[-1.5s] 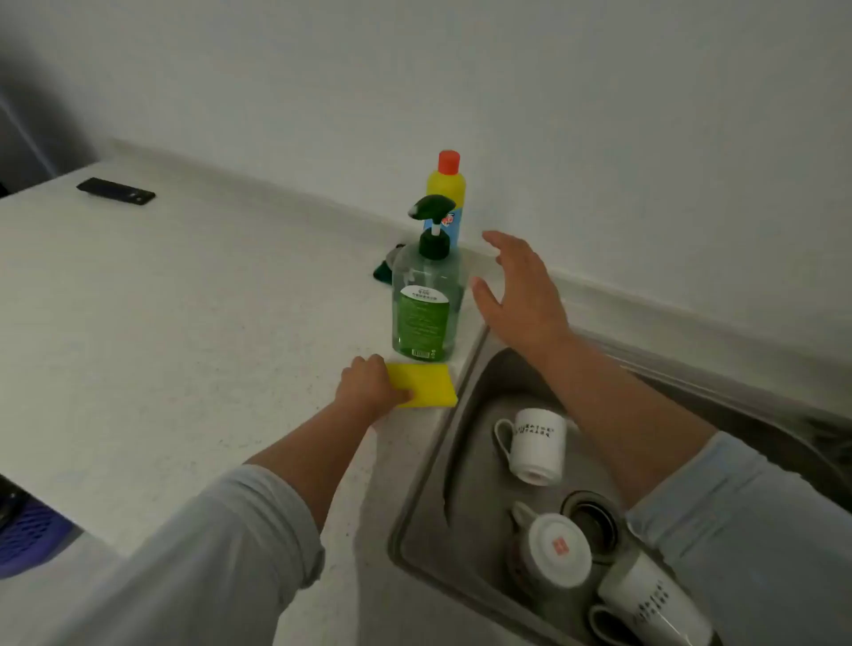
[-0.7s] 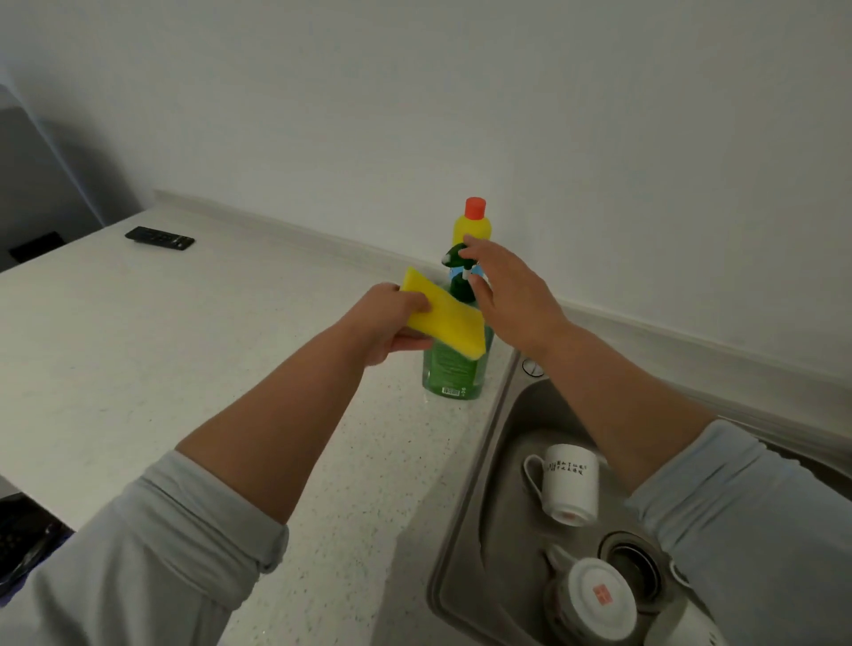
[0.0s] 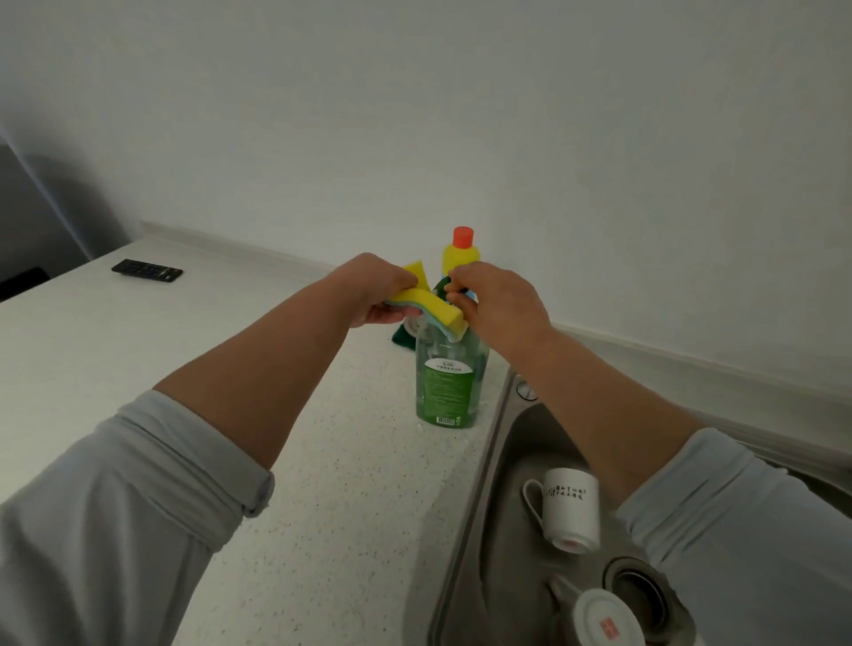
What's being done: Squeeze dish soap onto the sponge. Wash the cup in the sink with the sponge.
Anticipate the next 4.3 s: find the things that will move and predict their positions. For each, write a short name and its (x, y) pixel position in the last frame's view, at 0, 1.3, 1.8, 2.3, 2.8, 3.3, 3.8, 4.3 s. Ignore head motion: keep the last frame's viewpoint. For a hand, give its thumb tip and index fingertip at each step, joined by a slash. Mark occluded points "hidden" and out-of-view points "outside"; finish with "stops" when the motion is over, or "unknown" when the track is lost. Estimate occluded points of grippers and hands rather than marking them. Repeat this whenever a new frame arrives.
yellow sponge: (427, 304) (574, 400) (713, 552) (674, 577) (674, 588) (730, 578) (751, 606) (745, 632)
white mug with pink flowers and lettering: (599, 619) (599, 619) (599, 619) (599, 619) outside (661, 600) (757, 607) (804, 603)
left hand: (413, 279)/(408, 283) (558, 386)/(552, 356) (638, 542)/(614, 527) (587, 562)/(571, 569) (588, 593)/(603, 600) (648, 549)/(655, 574) (741, 542)/(715, 561) (778, 492)/(758, 533)
right hand: (452, 287)/(454, 290) (609, 358)/(584, 374) (707, 527)/(722, 547) (678, 569)/(681, 563) (677, 580)/(680, 576) (729, 575)/(750, 564) (768, 640)/(720, 595) outside/(692, 590)

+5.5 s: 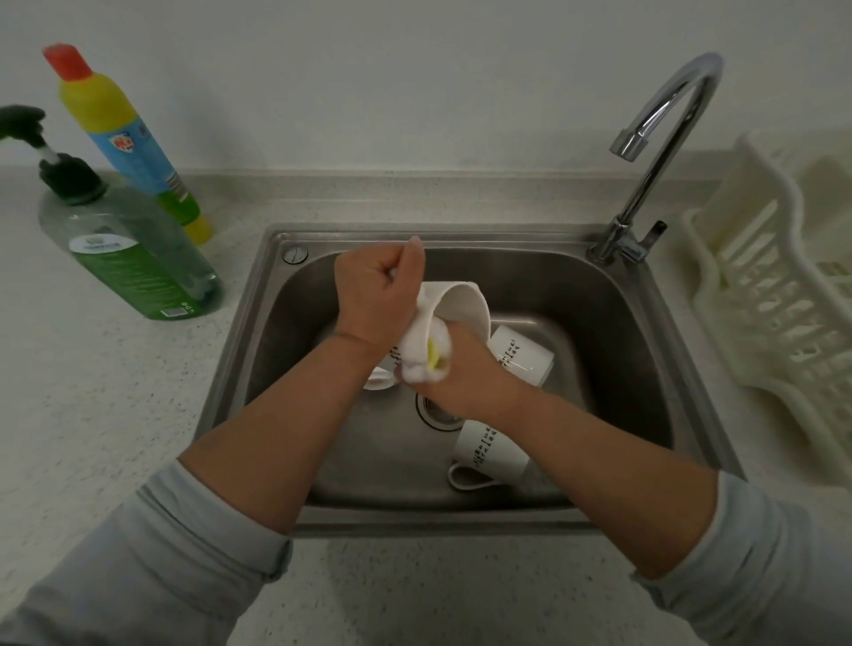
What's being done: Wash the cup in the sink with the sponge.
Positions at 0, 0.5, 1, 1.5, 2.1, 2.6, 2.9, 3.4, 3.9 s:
yellow sponge: (431, 350) (430, 361) (444, 315) (467, 278) (455, 326) (472, 284) (490, 298) stops
white mug with pink flowers and lettering: (443, 326) (446, 335) (456, 281) (458, 250) (454, 262) (472, 240) (473, 238) (491, 232) (460, 257)
left hand: (410, 236)/(398, 284) (411, 238)/(399, 301) (423, 240)/(412, 283) (409, 298)/(430, 287) (414, 319)/(418, 303) (446, 304)/(454, 288) (435, 302)/(446, 283) (462, 301)/(480, 280) (434, 221)/(480, 262)
right hand: (394, 368)/(391, 355) (378, 399)/(369, 376) (410, 310)/(422, 311) (466, 322)/(445, 283) (447, 326)/(424, 283) (426, 277)/(428, 254) (434, 286)/(458, 296) unknown

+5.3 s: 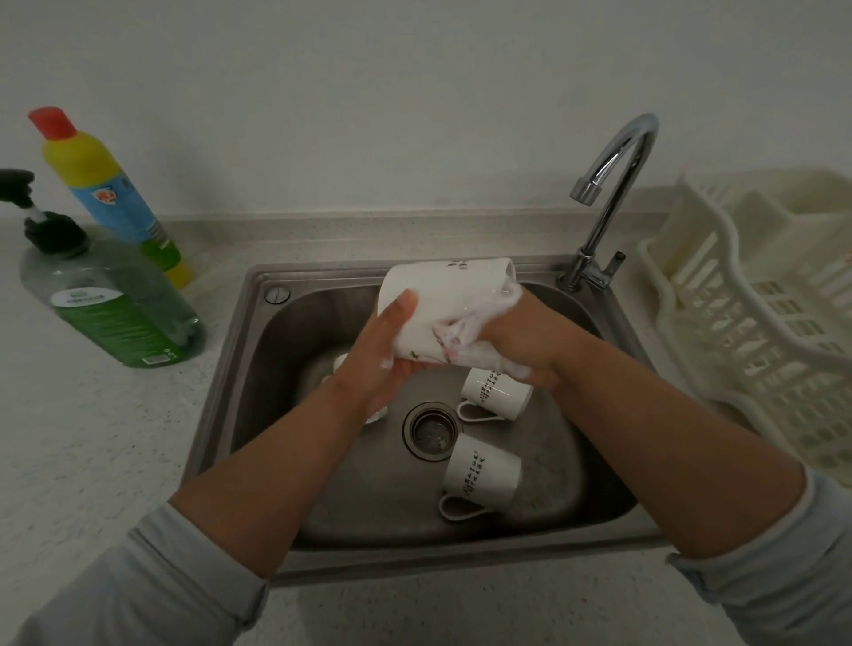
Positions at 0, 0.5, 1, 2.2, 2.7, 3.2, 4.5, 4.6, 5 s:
yellow sponge: hidden hidden hidden hidden hidden (523, 291) (477, 316) (473, 318) (479, 324)
white mug with pink flowers and lettering: hidden (446, 309) (455, 325) (461, 327) (469, 359) (459, 375) (443, 320) stops

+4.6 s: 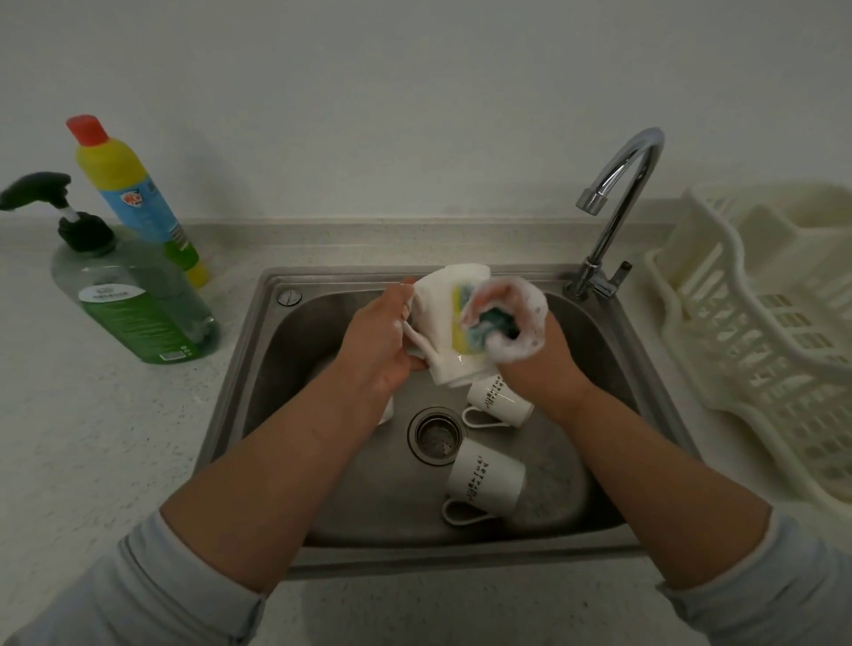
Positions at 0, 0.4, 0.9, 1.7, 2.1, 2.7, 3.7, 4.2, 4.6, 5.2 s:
yellow sponge: (479, 321) (487, 327) (502, 313) (513, 338) (548, 315) (531, 309) (512, 351) (498, 347) (506, 349) (406, 341)
white mug with pink flowers and lettering: (451, 324) (454, 320) (472, 326) (466, 338) (476, 348) (460, 319) (500, 421) (489, 416) (464, 412) (362, 383)
left hand: (419, 296)/(430, 295) (415, 292)/(418, 292) (428, 291)/(444, 284) (430, 298)/(430, 306) (451, 314)/(453, 332) (438, 303)/(447, 312) (505, 293)/(496, 342) (477, 297)/(477, 343) (412, 305)/(414, 354) (278, 352)/(296, 365)
right hand: (491, 326)/(469, 313) (485, 298)/(492, 286) (465, 303)/(500, 278) (481, 331)/(493, 318) (528, 284)/(508, 301) (507, 301)/(494, 304) (473, 342)/(468, 341) (502, 347)/(478, 329) (468, 366)/(465, 361) (392, 345)/(396, 313)

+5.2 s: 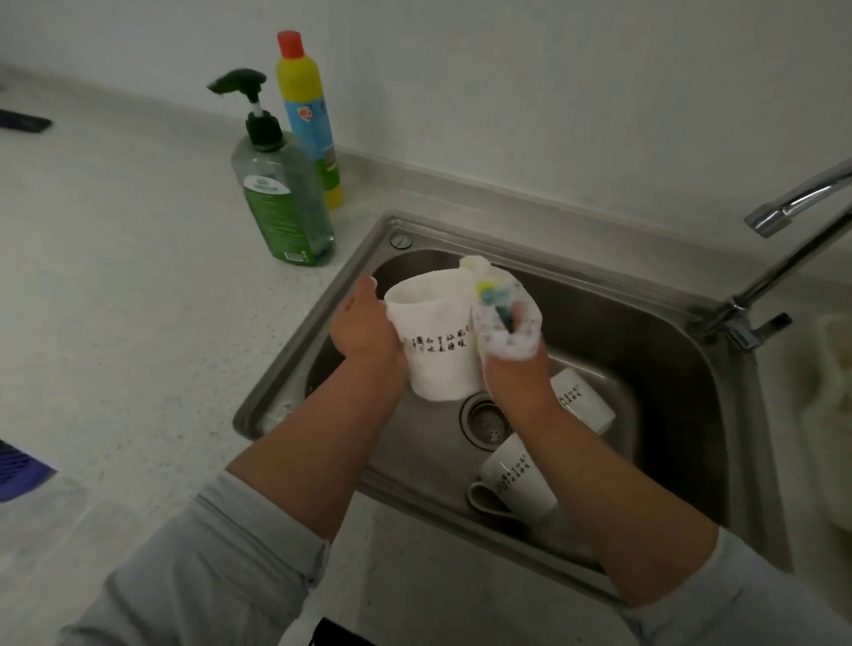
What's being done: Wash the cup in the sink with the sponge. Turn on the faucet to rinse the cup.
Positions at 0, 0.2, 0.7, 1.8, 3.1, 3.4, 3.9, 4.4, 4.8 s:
yellow sponge: (493, 296) (436, 302) (342, 282) hidden (316, 286) stops
white mug with pink flowers and lettering: (438, 333) (398, 295) (216, 242) (333, 290) (659, 340) (656, 337) (656, 337) (650, 339) (621, 350)
chrome faucet lever: (772, 326) (772, 326) hidden hidden (781, 333) (779, 329) (767, 332) (758, 332) (754, 334)
left hand: (375, 278)/(386, 294) (341, 264)/(350, 274) (130, 218)/(151, 219) (291, 238)/(285, 246) (627, 323)/(615, 331) (621, 319)/(618, 327) (618, 318)/(617, 326) (618, 320)/(608, 329) (606, 323)/(593, 344)
right hand: (479, 305)/(493, 275) (435, 325)/(435, 310) (356, 286)/(366, 285) (398, 290)/(396, 289) (786, 315)/(777, 315) (797, 316)/(786, 313) (776, 319)/(765, 322) (766, 321)/(759, 323) (643, 354)/(633, 350)

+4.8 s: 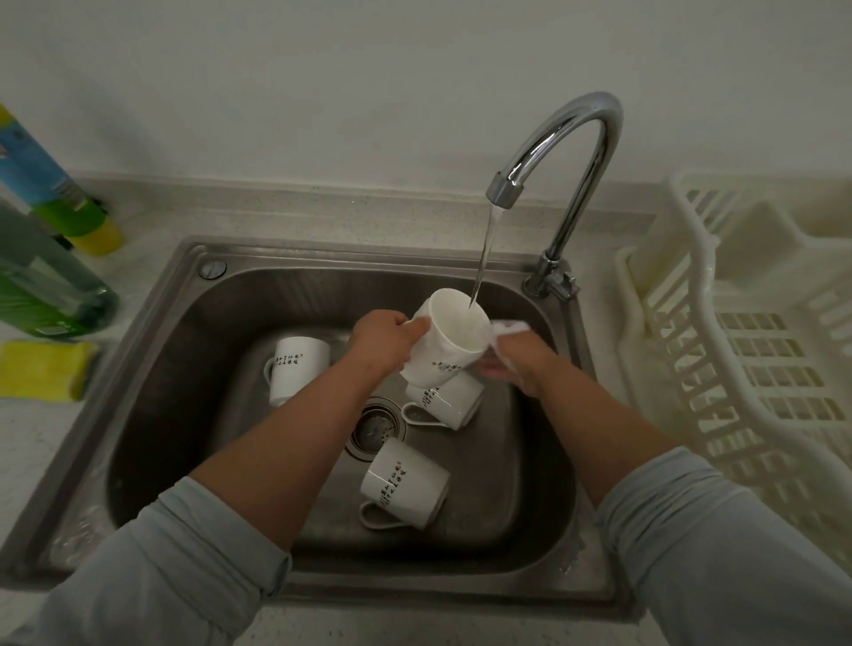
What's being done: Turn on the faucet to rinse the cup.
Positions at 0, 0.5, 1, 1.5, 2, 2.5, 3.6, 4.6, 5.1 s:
white mug with pink flowers and lettering: (446, 338) (474, 340) (450, 363) (456, 340) (467, 351) (471, 382) (496, 304) (437, 289) (430, 348)
left hand: (426, 315)/(417, 341) (435, 335)/(437, 338) (419, 351)/(418, 354) (421, 334)/(423, 338) (432, 345)/(435, 350) (441, 358)/(445, 363) (458, 312)/(465, 312) (416, 287)/(401, 302) (424, 311)/(404, 330)
right hand: (477, 331)/(469, 329) (487, 336)/(486, 331) (466, 353)/(468, 354) (474, 339)/(471, 333) (484, 347)/(482, 346) (493, 349)/(485, 379) (512, 310)/(515, 292) (442, 309)/(441, 303) (461, 353)/(451, 361)

